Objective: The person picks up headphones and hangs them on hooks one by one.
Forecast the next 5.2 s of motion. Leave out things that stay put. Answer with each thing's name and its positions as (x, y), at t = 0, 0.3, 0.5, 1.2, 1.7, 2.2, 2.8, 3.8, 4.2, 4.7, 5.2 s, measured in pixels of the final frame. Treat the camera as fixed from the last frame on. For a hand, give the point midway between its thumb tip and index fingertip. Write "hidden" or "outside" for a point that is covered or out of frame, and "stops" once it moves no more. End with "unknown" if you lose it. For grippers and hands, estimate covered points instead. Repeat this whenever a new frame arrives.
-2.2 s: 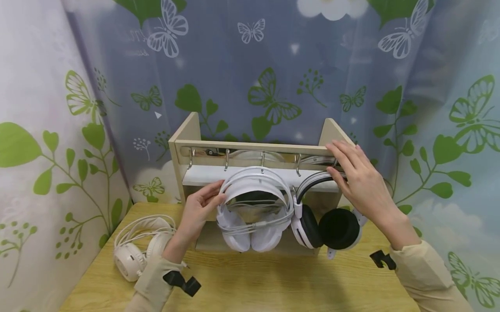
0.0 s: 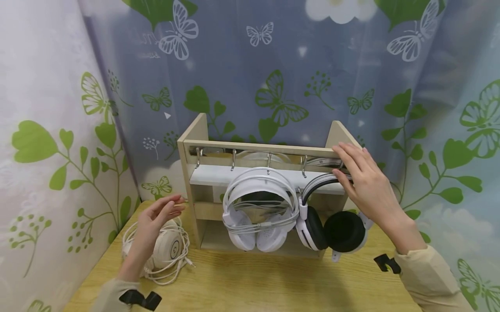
cream-white wired headphones: (158, 247) (158, 247) (158, 247) (158, 247) (158, 247) (156, 248) (159, 253) (162, 259) stops
left hand: (181, 198) (170, 204) (163, 209) (143, 222) (147, 233) (149, 235) (153, 243) (154, 244) (138, 229) (129, 224) (131, 241)

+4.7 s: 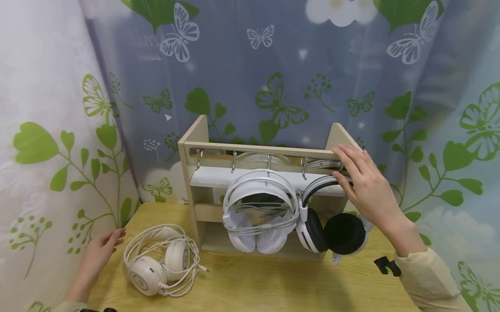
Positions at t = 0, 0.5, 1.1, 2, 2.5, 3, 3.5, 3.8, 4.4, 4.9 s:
cream-white wired headphones: (162, 260) (162, 260) (162, 260) (158, 257) (156, 258) (157, 260) (157, 258) (160, 253) (168, 240) (175, 227)
left hand: (129, 226) (131, 243) (139, 247) (130, 236) (130, 233) (131, 230) (134, 226) (138, 221) (147, 206) (151, 191)

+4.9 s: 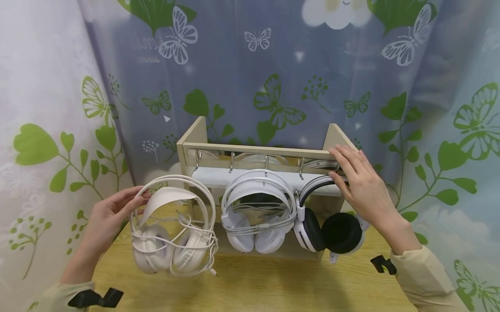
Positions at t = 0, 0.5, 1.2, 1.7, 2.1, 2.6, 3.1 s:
cream-white wired headphones: (173, 227) (175, 220) (180, 213) (183, 210) (185, 209) stops
left hand: (150, 192) (151, 185) (160, 179) (162, 177) stops

